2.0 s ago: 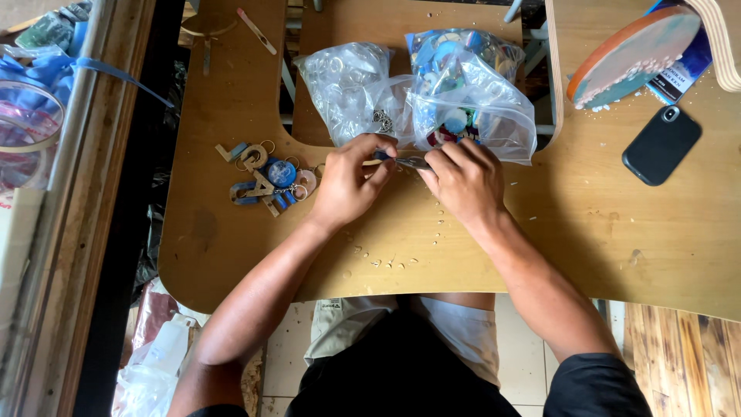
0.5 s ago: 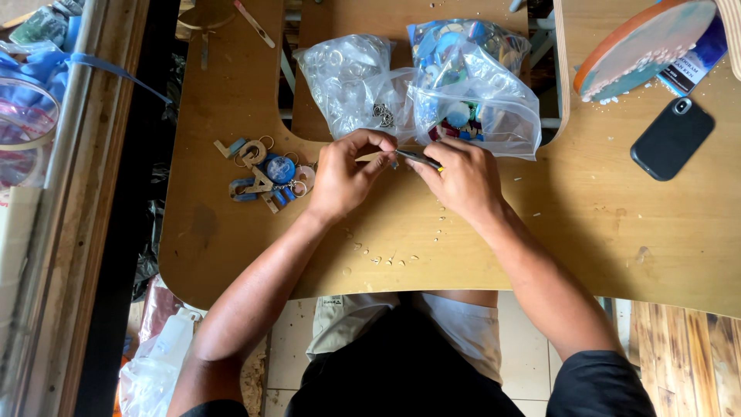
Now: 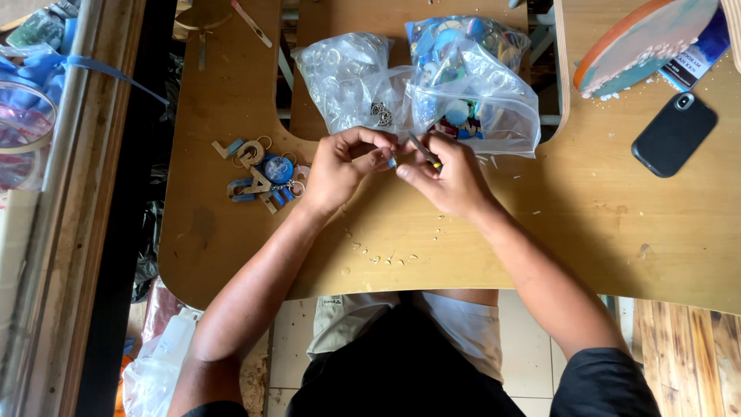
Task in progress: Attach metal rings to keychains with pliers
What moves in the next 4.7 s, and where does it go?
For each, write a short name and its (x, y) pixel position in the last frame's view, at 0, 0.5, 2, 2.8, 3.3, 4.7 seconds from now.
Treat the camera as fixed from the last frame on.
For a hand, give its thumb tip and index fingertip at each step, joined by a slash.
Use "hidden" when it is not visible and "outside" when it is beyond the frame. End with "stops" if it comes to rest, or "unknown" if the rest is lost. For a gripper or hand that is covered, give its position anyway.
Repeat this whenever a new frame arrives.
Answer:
black and yellow pliers: (425, 152) (437, 143) (440, 138) (444, 132) (460, 106) (378, 112)
blue letter keychain: (390, 160) (394, 164) (386, 158) (315, 150) (270, 154) (273, 166)
left hand: (394, 149)/(391, 144) (394, 162)/(395, 150) (387, 160)/(391, 149) (328, 163)/(329, 156) (283, 158)/(280, 160) (355, 135)/(364, 137)
right hand: (399, 169)/(404, 153) (413, 150)/(414, 146) (418, 150)/(420, 142) (433, 136)/(437, 139) (466, 117)/(455, 98) (395, 119)/(394, 113)

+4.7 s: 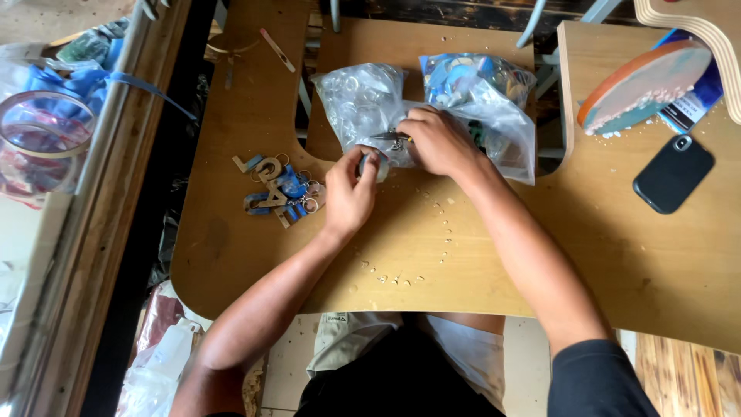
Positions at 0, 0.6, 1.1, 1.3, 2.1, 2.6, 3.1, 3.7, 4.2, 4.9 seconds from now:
black and yellow pliers: (394, 137) (393, 124) (453, 134) (445, 164) (452, 164) (431, 185) (422, 201) stops
round blue and white pendant: (373, 166) (388, 175) (399, 181) (403, 180) (380, 176) (370, 180) (375, 186) (381, 189) hidden hidden
metal key ring with chain: hidden hidden (420, 163) (420, 171) (396, 175) (389, 173) (395, 186) (398, 184) hidden hidden
left hand: (372, 157)/(380, 159) (393, 167)/(396, 169) (399, 170)/(409, 170) (401, 166)/(412, 167) (382, 157)/(395, 163) (370, 172)/(377, 180) (374, 180)/(380, 188) (390, 184)/(395, 194) (409, 183)/(407, 177) (400, 175)/(402, 173)
right hand: (409, 144)/(408, 138) (399, 128)/(404, 131) (429, 145)/(428, 150) (426, 176)/(425, 172) (439, 161)/(427, 161) (420, 188)/(419, 197) (408, 207)/(430, 224) (413, 208)/(420, 222) (413, 204)/(417, 225) (415, 200)/(415, 226)

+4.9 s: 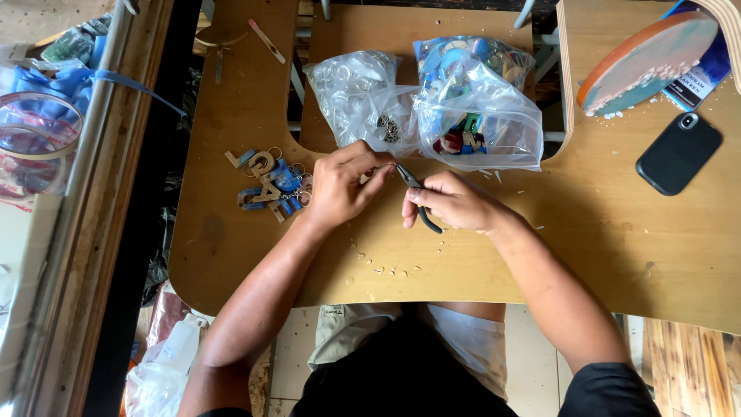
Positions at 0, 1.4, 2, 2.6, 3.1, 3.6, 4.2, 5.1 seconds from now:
left hand: (390, 166)/(393, 164) (388, 175)/(385, 182) (389, 177)/(382, 181) (386, 174)/(388, 176) (386, 175)/(384, 179) (389, 177)/(388, 179) (387, 178)/(387, 180) (383, 187)/(392, 186)
right hand: (407, 191)/(408, 217) (412, 200)/(431, 225) (414, 204)/(430, 234) (411, 198)/(421, 234) (410, 199)/(420, 228) (411, 209)/(423, 230) (409, 208)/(432, 231) (411, 205)/(439, 218)

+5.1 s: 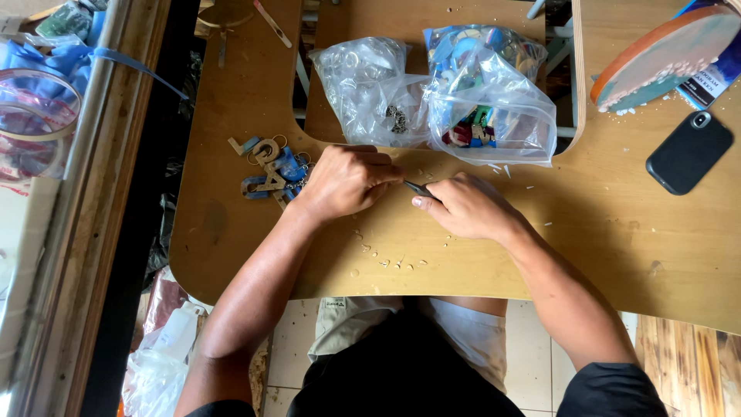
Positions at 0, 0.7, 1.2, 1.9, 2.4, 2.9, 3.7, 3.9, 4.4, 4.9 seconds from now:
black and yellow pliers: (421, 191) (437, 166) (435, 162) (436, 159) (434, 157) stops
round blue and white pendant: hidden (355, 164) (384, 142) (394, 154) (398, 158) (400, 160) (401, 163) (401, 164) stops
left hand: (392, 178)/(401, 177) (340, 134)/(362, 126) (389, 144)/(382, 115) (401, 151)/(395, 131) (402, 152)/(399, 137) (401, 155)/(401, 142) (398, 155)/(401, 146) (399, 159)/(403, 150) stops
right hand: (420, 197)/(448, 211) (431, 175)/(447, 205) (431, 165)/(449, 186) (436, 165)/(444, 174) (437, 162)/(443, 159) (442, 161)/(445, 156) (440, 160)/(446, 157) stops

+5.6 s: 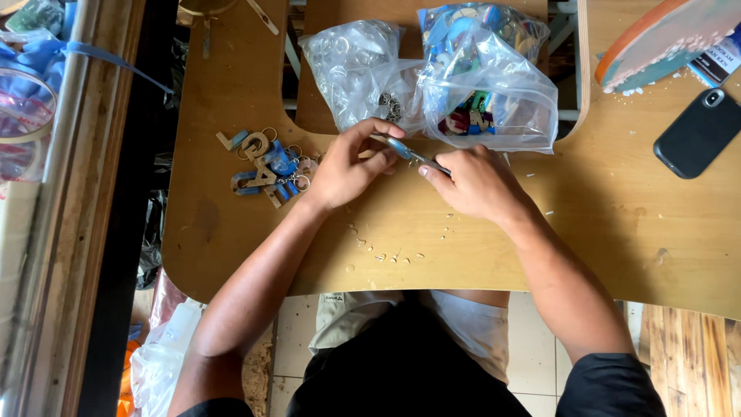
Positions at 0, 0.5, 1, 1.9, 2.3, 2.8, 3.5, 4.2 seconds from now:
black and yellow pliers: (432, 166) (428, 170) (434, 179) stops
left hand: (392, 153)/(400, 133) (404, 158)/(414, 152) (404, 158)/(405, 150) (404, 157)/(407, 154) (403, 156)/(404, 152) (402, 159)/(404, 158) (403, 155)/(404, 148) (399, 152)/(402, 149)
right hand: (430, 165)/(456, 188) (424, 179)/(437, 202) (422, 179)/(434, 209) (418, 181)/(430, 206) (418, 175)/(431, 208) (415, 182)/(431, 214) (419, 177)/(429, 207) (418, 175)/(419, 202)

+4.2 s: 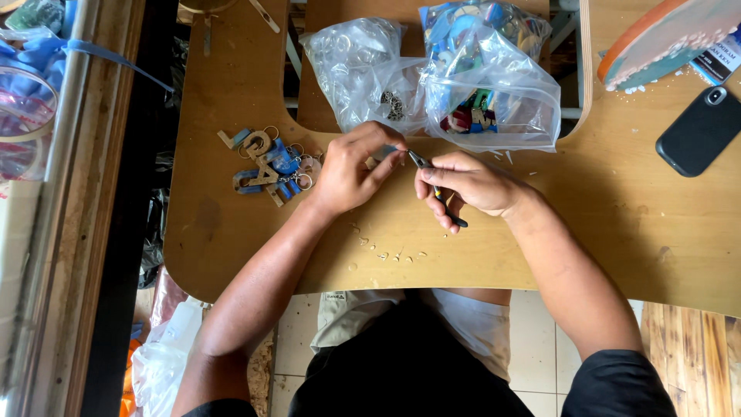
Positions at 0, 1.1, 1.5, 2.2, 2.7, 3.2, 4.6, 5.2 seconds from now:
black and yellow pliers: (433, 182) (445, 163) (501, 103) (474, 104) (499, 103) (502, 102) (380, 98) (457, 104)
round blue and white pendant: hidden (353, 144) (269, 159) (291, 178) (306, 191) stops
red letter charm: hidden hidden (464, 118) (464, 118) (480, 112) (471, 135) (335, 99) (395, 153)
left hand: (402, 151)/(405, 148) (369, 148)/(373, 137) (278, 155)/(281, 144) (355, 150)/(350, 141) (412, 139)/(418, 130) (419, 147)/(422, 138) (324, 93)/(334, 90) (403, 130)/(410, 149)
right hand: (421, 174)/(421, 201) (434, 155)/(422, 168) (493, 102)/(502, 115) (461, 131)/(469, 111) (485, 108)/(493, 117) (482, 128)/(480, 112) (393, 120)/(387, 102) (424, 114)/(430, 99)

